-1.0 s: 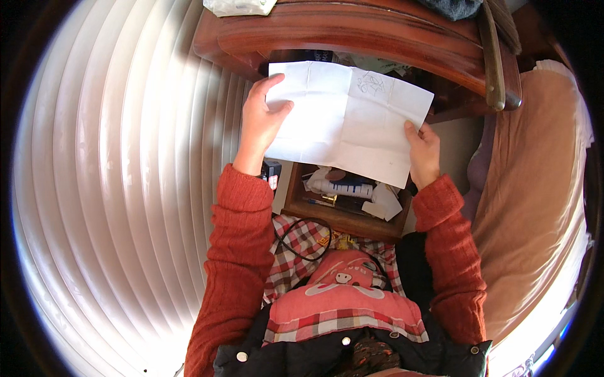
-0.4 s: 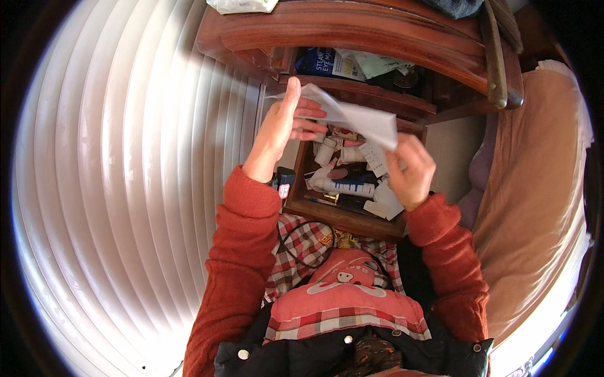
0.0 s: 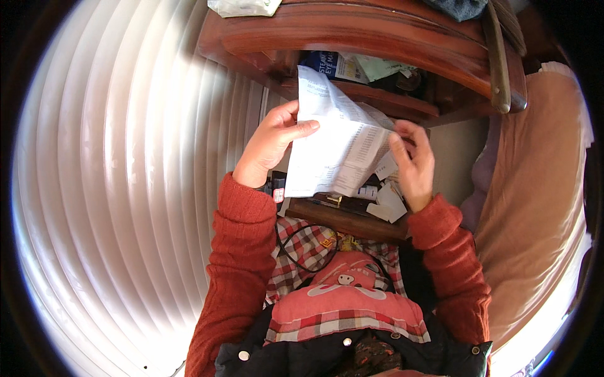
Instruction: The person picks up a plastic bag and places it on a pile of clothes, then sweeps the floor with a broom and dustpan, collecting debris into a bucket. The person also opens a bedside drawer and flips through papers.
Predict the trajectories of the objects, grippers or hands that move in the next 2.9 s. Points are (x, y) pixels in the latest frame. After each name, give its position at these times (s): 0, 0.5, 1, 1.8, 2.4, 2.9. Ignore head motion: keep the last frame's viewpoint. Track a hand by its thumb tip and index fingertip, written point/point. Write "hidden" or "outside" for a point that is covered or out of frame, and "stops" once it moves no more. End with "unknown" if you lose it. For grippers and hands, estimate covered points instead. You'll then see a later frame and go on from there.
white printed paper sheet: (336, 139) (349, 127) (344, 122) (373, 141) (369, 117) (372, 124)
left hand: (318, 125)/(322, 110) (321, 125)/(325, 109) (318, 116)/(320, 107) (314, 98)/(307, 111) (339, 117)/(328, 89) (333, 120)/(330, 104)
right hand: (396, 137)/(396, 126) (404, 131)/(401, 128) (393, 139)/(395, 132) (406, 138)/(400, 113) (408, 132)/(405, 126) (406, 131)/(406, 126)

